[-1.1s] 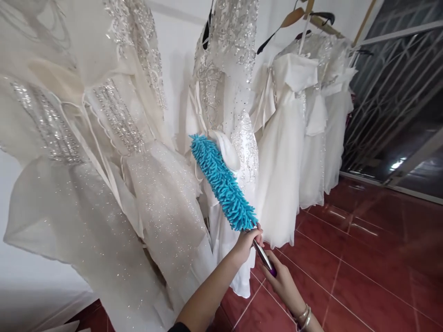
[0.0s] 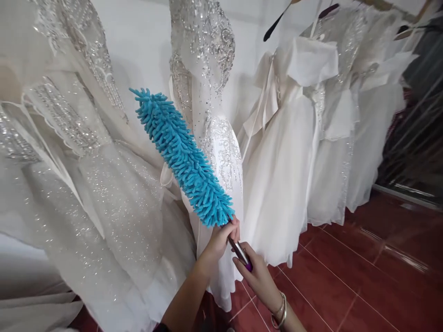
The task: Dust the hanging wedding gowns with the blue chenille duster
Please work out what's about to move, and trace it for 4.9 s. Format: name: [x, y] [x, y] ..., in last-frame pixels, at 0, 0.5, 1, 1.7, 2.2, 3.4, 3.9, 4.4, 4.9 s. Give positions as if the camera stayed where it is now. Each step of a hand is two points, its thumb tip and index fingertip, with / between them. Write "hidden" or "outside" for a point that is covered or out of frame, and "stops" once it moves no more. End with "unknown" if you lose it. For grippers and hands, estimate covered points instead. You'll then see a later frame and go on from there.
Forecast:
blue chenille duster with purple handle: [196, 180] [199, 216] [195, 220] [203, 219] [191, 203] [223, 162] [247, 155] [249, 175] [258, 180]
left hand: [238, 223]/[232, 231] [236, 239]/[231, 243] unknown
right hand: [234, 259]/[232, 255] [240, 275]/[237, 271] [235, 287]/[232, 286] [240, 278]/[236, 270] [237, 263]/[234, 257] [257, 228]/[250, 222] [266, 200]/[257, 202] [262, 201]/[257, 205] [269, 200]/[267, 205]

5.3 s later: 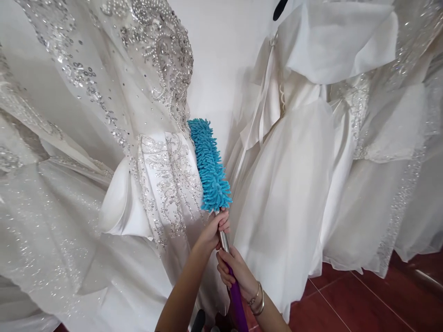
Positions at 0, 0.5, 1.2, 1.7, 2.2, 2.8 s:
blue chenille duster with purple handle: [215, 192] [221, 221] [217, 193] [217, 213] [224, 204] [217, 215]
left hand: [230, 213]/[225, 213] [232, 229]/[225, 234] [229, 208]/[226, 207] [225, 223]/[221, 226] [234, 219]/[229, 221] [226, 226]/[220, 229]
right hand: [220, 249]/[219, 249] [222, 258]/[222, 260] [215, 244]/[215, 244] [214, 253]/[215, 256] [221, 251]/[221, 251] [214, 259]/[214, 258]

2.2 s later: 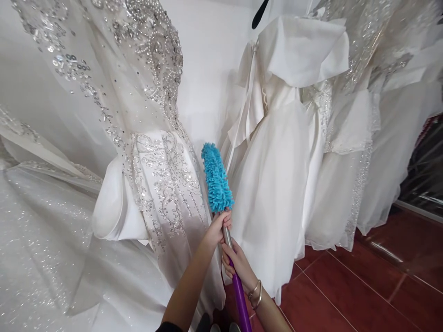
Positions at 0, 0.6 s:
blue chenille duster with purple handle: [221, 199] [214, 210]
left hand: [232, 212]/[226, 215] [224, 220]/[218, 224]
right hand: [222, 243]/[221, 244] [215, 252]/[215, 253]

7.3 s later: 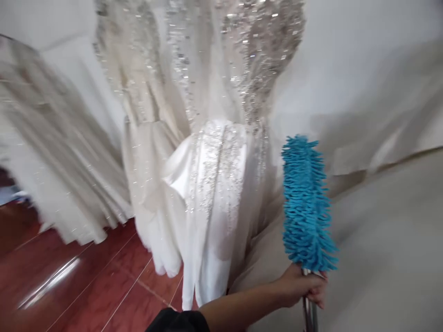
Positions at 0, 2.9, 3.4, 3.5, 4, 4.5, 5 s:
blue chenille duster with purple handle: [307, 221] [195, 255] [194, 276] [188, 282] [197, 243] [201, 272] [194, 267]
left hand: [330, 290]/[325, 279] [211, 304]/[215, 298] [208, 311]/[211, 304] [202, 310]/[204, 305] [214, 295]/[215, 288] [217, 300]/[218, 294] [209, 304]/[211, 298]

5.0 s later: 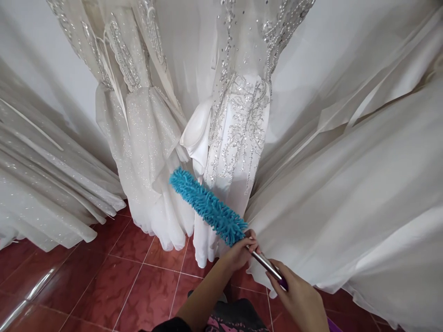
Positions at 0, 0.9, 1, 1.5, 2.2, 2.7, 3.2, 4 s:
blue chenille duster with purple handle: [228, 224] [206, 245] [201, 243] [260, 175] [391, 189] [322, 206] [357, 180] [343, 189]
left hand: [255, 243]/[253, 240] [233, 258]/[232, 256] [233, 261]/[232, 260] [342, 266]/[329, 268] [439, 227]/[421, 219] [345, 228]/[338, 224] [408, 211]/[391, 208] [377, 213]/[368, 208]
right hand: [270, 273]/[265, 265] [249, 288]/[241, 279] [248, 293]/[241, 282] [307, 281]/[303, 280] [429, 268]/[408, 257] [351, 260]/[341, 257] [392, 256]/[375, 244] [375, 251]/[366, 243]

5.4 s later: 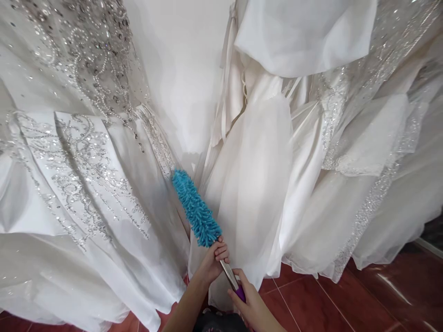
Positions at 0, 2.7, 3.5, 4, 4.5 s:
blue chenille duster with purple handle: [205, 227] [210, 218] [219, 217] [200, 232] [288, 163]
left hand: [225, 244]/[221, 241] [228, 237]/[224, 235] [234, 240]/[230, 236] [227, 254]/[221, 254] [331, 234]/[316, 242]
right hand: [227, 287]/[227, 276] [255, 274]/[251, 250] [231, 279]/[227, 275] [226, 300]/[224, 291] [306, 268]/[292, 260]

